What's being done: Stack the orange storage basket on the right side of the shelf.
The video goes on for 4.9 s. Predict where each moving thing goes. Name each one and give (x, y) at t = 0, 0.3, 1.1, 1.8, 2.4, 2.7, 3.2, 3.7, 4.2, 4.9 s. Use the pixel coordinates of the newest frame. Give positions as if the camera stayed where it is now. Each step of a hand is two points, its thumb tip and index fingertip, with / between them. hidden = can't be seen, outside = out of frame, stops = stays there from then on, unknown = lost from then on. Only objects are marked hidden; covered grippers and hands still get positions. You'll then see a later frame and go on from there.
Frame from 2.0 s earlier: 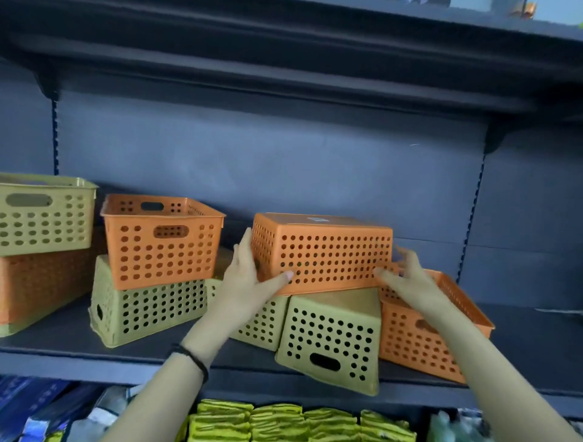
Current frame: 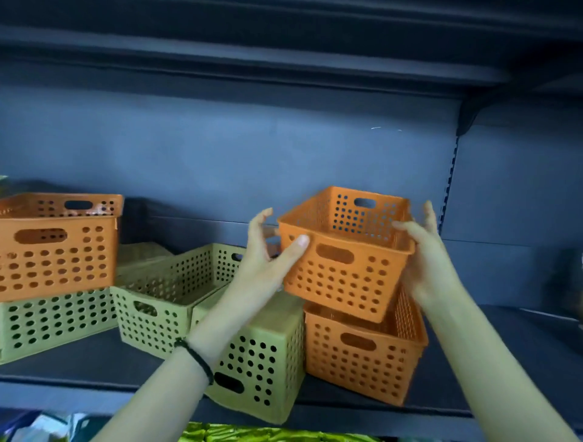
orange perforated basket: (346, 251) (369, 280) (366, 298) stops
orange perforated basket: (56, 244) (56, 244) (56, 244) (56, 244) (102, 221) (181, 195) (363, 244) (390, 259) (377, 263) (378, 275)
left hand: (308, 231)/(281, 210) (333, 251)/(323, 237) (339, 293)/(324, 270) (1, 254)/outside (24, 203)/(19, 187) (108, 178)/(88, 142) (320, 233)/(301, 201) (356, 241)/(331, 205) (350, 251)/(330, 216) (329, 293)/(323, 259)
right hand: (395, 218)/(429, 195) (413, 237)/(411, 229) (404, 267)/(392, 254) (109, 254)/(117, 210) (117, 193)/(145, 170) (205, 181)/(213, 162) (414, 238)/(419, 206) (462, 267)/(468, 231) (423, 267)/(441, 239) (441, 306)/(446, 286)

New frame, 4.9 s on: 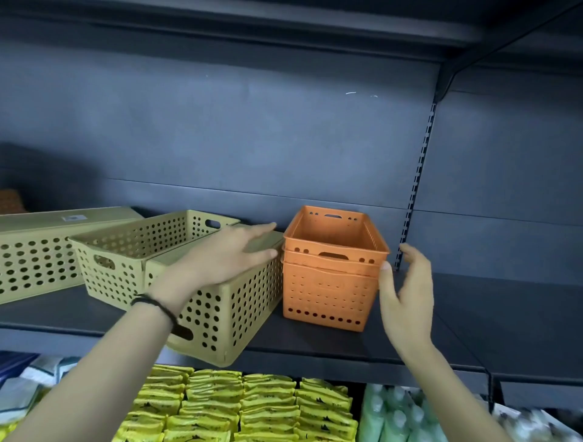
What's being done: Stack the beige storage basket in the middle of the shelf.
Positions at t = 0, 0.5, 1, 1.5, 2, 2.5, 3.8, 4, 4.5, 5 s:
beige perforated basket: (219, 301) (218, 289) (220, 277) (218, 235) (182, 170) (138, 137) (74, 210) (70, 219) (32, 214) (32, 214)
left hand: (278, 249)/(279, 218) (189, 281)/(163, 250) (194, 314)/(179, 238) (207, 299)/(189, 199) (159, 158)/(109, 157) (118, 151)/(75, 159) (90, 227)/(77, 221) (83, 221)/(85, 206) (68, 231)/(76, 222) outside
right hand: (385, 263)/(396, 245) (214, 330)/(236, 261) (213, 343)/(247, 259) (236, 269)/(237, 217) (213, 240)/(227, 203) (135, 206)/(197, 167) (134, 237)/(168, 213) (138, 235)/(180, 209) (97, 243)/(96, 239) (26, 268)/(71, 233)

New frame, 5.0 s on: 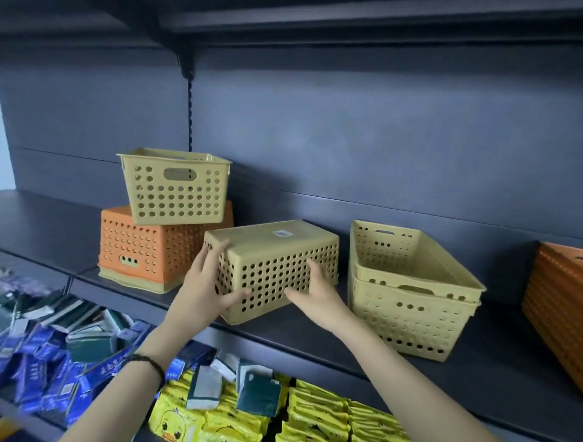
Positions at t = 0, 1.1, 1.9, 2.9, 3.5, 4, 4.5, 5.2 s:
beige perforated basket: (271, 269) (283, 249) (319, 186) (433, 238) (404, 253) (431, 245) stops
left hand: (252, 294)/(231, 243) (217, 244)/(205, 216) (244, 195)/(245, 173) (471, 217)/(443, 187) (445, 278)/(411, 243) (328, 289)/(311, 279) (109, 224)/(109, 206) (174, 179)/(165, 151)
right hand: (285, 288)/(307, 253) (348, 223)/(366, 199) (397, 192)/(418, 175) (547, 195)/(519, 207) (527, 249)/(498, 248) (384, 293)/(364, 259) (208, 245)/(213, 210) (191, 182)/(214, 160)

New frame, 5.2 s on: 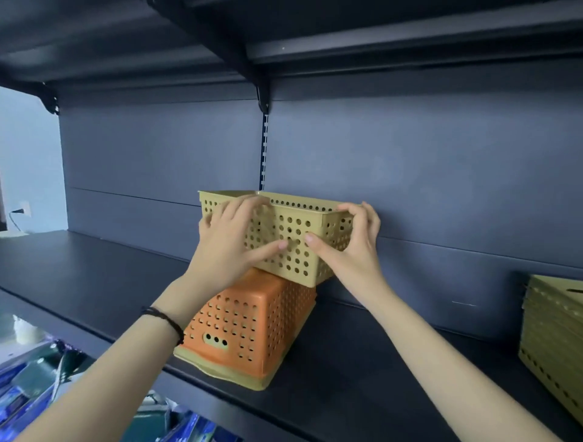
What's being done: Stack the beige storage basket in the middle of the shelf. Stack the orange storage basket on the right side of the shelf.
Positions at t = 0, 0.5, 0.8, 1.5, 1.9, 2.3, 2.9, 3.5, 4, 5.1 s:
beige perforated basket: (556, 314) (556, 314) (556, 314) (556, 314) (556, 314) (556, 314) (556, 314) outside outside (507, 370)
beige perforated basket: (558, 293) (558, 293) (558, 293) (558, 293) (558, 293) (558, 293) (558, 293) outside (519, 349) (504, 351)
beige perforated basket: (282, 235) (284, 231) (293, 207) outside outside outside outside outside outside (503, 300)
orange perforated basket: (251, 319) (251, 319) (251, 319) (251, 319) (251, 319) (251, 319) (251, 319) (251, 319) (251, 319) (247, 299)
beige perforated basket: (554, 360) (554, 360) (554, 360) (554, 360) (554, 360) (554, 360) (554, 360) outside outside (500, 414)
left hand: (290, 240)/(270, 200) (238, 221)/(228, 217) (227, 194)/(219, 178) (490, 229)/(478, 219) outside outside outside outside (512, 307)/(573, 330) (215, 305)/(196, 262)
right hand: (305, 240)/(331, 210) (353, 224)/(363, 205) (367, 212)/(388, 184) outside outside unknown

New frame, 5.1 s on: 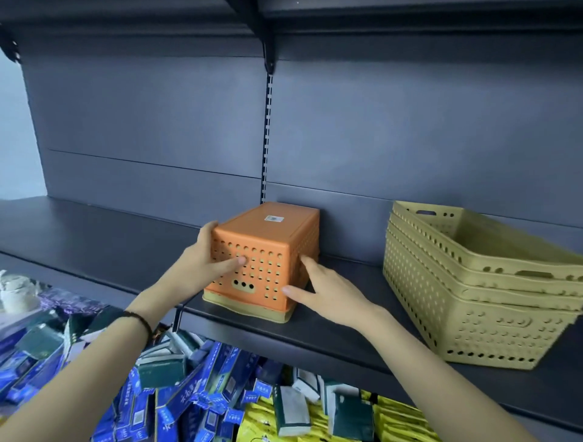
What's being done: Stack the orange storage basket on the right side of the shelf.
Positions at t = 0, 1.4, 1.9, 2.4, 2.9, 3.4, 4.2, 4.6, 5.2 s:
orange perforated basket: (264, 255) (276, 199) (273, 212) (252, 168) (231, 154) (323, 137) outside outside outside
beige perforated basket: (248, 308) (248, 308) (263, 292) (276, 275) (273, 275) (276, 262) stops
left hand: (246, 258)/(219, 221) (275, 248)/(264, 164) (261, 260)/(268, 176) (253, 184)/(236, 142) (172, 130)/(171, 151) (215, 126)/(259, 148) outside outside outside
right hand: (281, 288)/(291, 253) (286, 217)/(303, 178) (277, 261)/(313, 213) (284, 256)/(302, 212) (293, 255)/(303, 229) (382, 183)/(411, 160) outside outside outside

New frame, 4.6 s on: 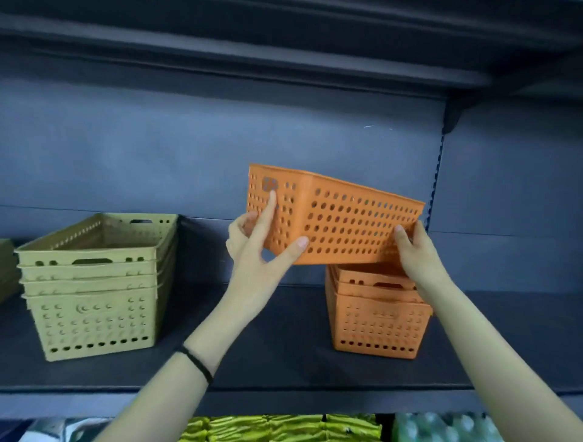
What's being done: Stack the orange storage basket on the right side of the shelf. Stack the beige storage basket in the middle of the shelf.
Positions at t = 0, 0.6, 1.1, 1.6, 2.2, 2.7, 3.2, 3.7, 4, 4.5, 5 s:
orange perforated basket: (332, 217) (370, 236) (400, 238) (391, 254) (382, 256) hidden hidden hidden hidden hidden hidden
beige perforated basket: (7, 269) (7, 269) (7, 269) (7, 269) (7, 269) (7, 269) outside outside outside outside (37, 163)
left hand: (306, 242)/(276, 193) (380, 245)/(316, 193) (378, 250)/(351, 223) (366, 253)/(360, 241) (231, 266)/(224, 268) outside outside outside outside outside outside
right hand: (396, 223)/(401, 222) (406, 214)/(395, 213) (450, 221)/(433, 239) (429, 252)/(410, 252) (274, 285)/(264, 273) outside outside outside outside outside outside

